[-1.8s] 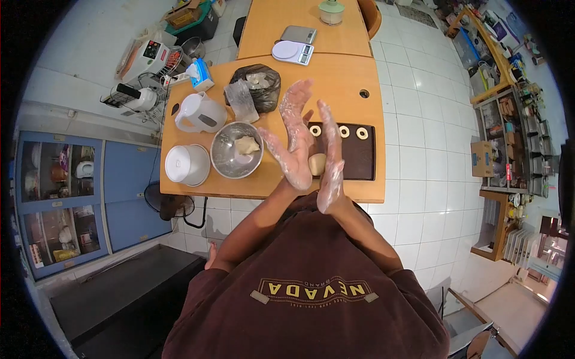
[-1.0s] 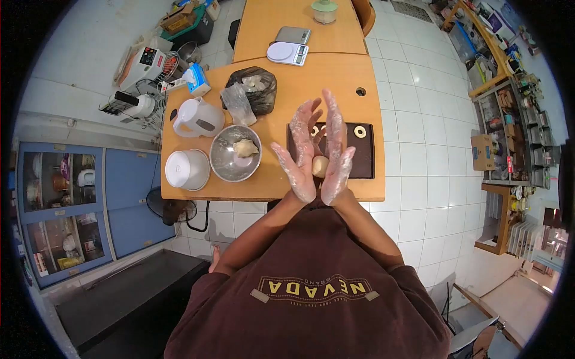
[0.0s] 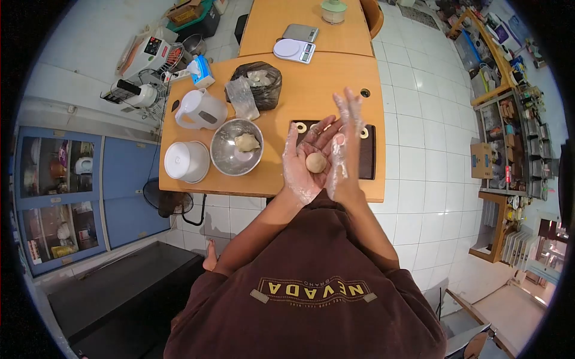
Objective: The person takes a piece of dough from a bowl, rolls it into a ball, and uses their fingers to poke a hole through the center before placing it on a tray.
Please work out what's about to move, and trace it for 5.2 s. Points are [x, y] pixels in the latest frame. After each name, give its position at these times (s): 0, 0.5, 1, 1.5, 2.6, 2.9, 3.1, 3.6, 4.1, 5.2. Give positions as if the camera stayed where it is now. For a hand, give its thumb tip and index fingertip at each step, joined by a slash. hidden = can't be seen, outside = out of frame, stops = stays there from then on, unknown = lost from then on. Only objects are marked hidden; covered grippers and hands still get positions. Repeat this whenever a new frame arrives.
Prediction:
small piece of pale dough: [316, 162] [308, 159] [310, 162] [309, 162] [307, 166] [306, 166] [305, 164] [301, 164] [305, 165] [300, 166]
left hand: [289, 124]/[329, 119] [288, 123]/[326, 115] [294, 129]/[329, 124] [296, 127]/[330, 126] [295, 131]/[325, 132] [291, 131]/[323, 131] [284, 133]/[317, 127] [283, 131]/[315, 126] [291, 131]/[324, 132] [283, 132]/[318, 129]
right hand: [340, 138]/[337, 96] [320, 163]/[316, 150] [320, 164]/[317, 157] [322, 168]/[318, 159] [320, 169]/[316, 160] [317, 170]/[316, 162] [316, 167]/[317, 158] [315, 166]/[312, 158] [323, 169]/[316, 161] [314, 171]/[311, 159]

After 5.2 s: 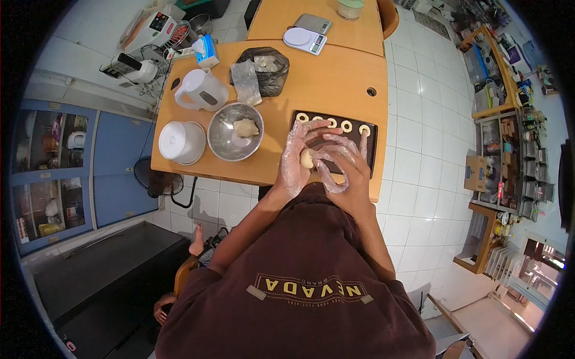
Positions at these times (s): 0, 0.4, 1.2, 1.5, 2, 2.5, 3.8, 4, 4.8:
left hand: [293, 122]/[329, 123] [285, 128]/[320, 120] [290, 120]/[325, 126] [292, 121]/[327, 127] [291, 120]/[326, 124] [279, 122]/[317, 119] [291, 119]/[323, 123] [299, 120]/[332, 129] [299, 120]/[331, 130]

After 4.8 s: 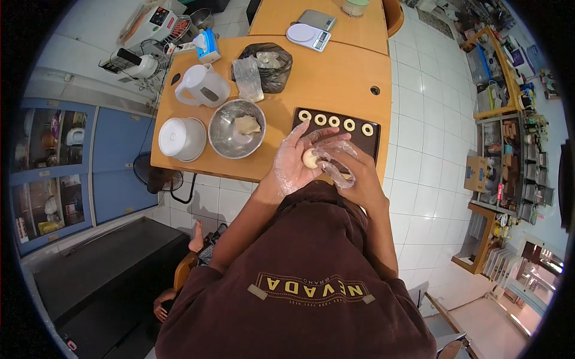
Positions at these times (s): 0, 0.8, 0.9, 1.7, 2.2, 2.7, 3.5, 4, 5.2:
small piece of pale dough: [311, 158] [301, 151] [299, 152] [298, 158] [303, 157] [303, 157] [303, 155] stops
left hand: [305, 121]/[336, 131] [268, 120]/[311, 107] [262, 124]/[306, 106] [264, 136]/[305, 112] [270, 126]/[318, 114] [264, 127]/[309, 112] [283, 118]/[318, 118] [297, 117]/[329, 122] [294, 117]/[326, 120]
right hand: [330, 173]/[325, 152] [318, 162]/[322, 146] [313, 164]/[318, 147] [310, 167]/[313, 155] [315, 166]/[318, 152] [313, 166]/[318, 152] [319, 166]/[316, 151] [324, 166]/[322, 149] [323, 161]/[321, 147]

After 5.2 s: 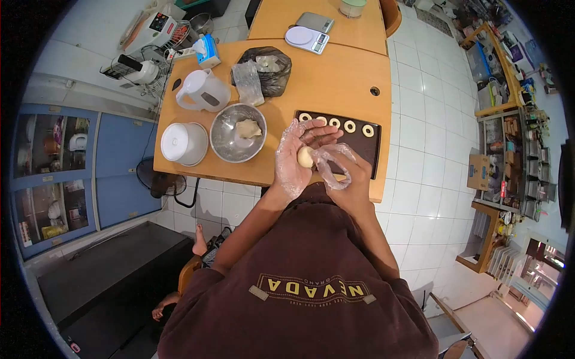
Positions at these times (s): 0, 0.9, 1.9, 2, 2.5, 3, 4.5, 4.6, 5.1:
left hand: [291, 121]/[324, 122] [292, 122]/[329, 125] [291, 122]/[323, 123] [290, 123]/[322, 123] [292, 122]/[323, 123] [292, 123]/[322, 123] [293, 120]/[322, 113] [292, 123]/[319, 113] [302, 118]/[326, 110]

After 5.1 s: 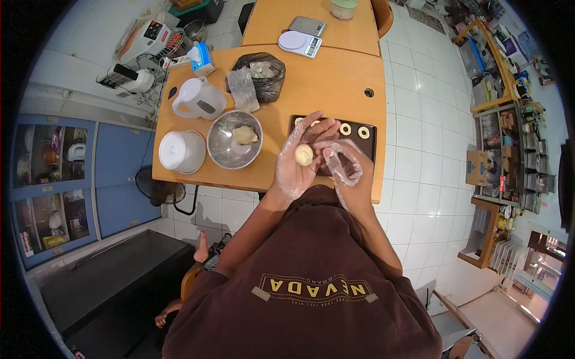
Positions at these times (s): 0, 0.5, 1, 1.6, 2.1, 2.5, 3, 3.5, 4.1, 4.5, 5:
small piece of pale dough: [304, 154] [314, 161] [311, 160] [312, 160] [314, 156] [314, 152] [312, 158] [327, 143] [327, 146] stops
left hand: [295, 124]/[320, 114] [312, 128]/[341, 128] [306, 127]/[335, 119] [283, 124]/[332, 105] [277, 118]/[326, 101] [275, 116]/[316, 101] [283, 117]/[315, 106] [323, 150]/[320, 133] [324, 153]/[322, 136] [321, 153]/[322, 136] [319, 152]/[321, 137]
right hand: [321, 160]/[322, 149] [329, 172]/[324, 156] [327, 163]/[330, 146] [313, 166]/[339, 128] [317, 160]/[339, 129] [319, 158]/[330, 133] [314, 165]/[320, 151] [328, 148]/[329, 141] [328, 151]/[327, 147] stops

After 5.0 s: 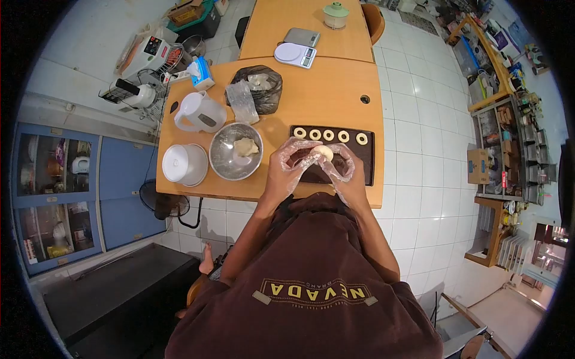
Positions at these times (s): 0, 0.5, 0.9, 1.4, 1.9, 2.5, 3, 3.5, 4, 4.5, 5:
small piece of pale dough: [322, 153] [323, 154] [320, 151] [320, 152] [317, 155] [317, 153] [316, 155] [316, 157] [317, 163] [314, 168] [306, 165]
left hand: [315, 158]/[316, 143] [317, 157]/[318, 145] [315, 155]/[315, 142] [317, 158]/[316, 137] [315, 155]/[314, 134] [314, 158]/[311, 137] [311, 155]/[312, 137] [301, 148]/[316, 144] [307, 160]/[312, 151] [307, 169]/[306, 160] [302, 173]/[299, 157]
right hand: [321, 159]/[322, 154] [323, 159]/[324, 154] [322, 157]/[323, 152] [323, 157]/[322, 152] [319, 158]/[318, 157] [320, 158]/[321, 154] [321, 159]/[323, 155] [320, 161]/[321, 159] [320, 167]/[321, 164] [316, 172]/[316, 156] [309, 169]/[310, 154]

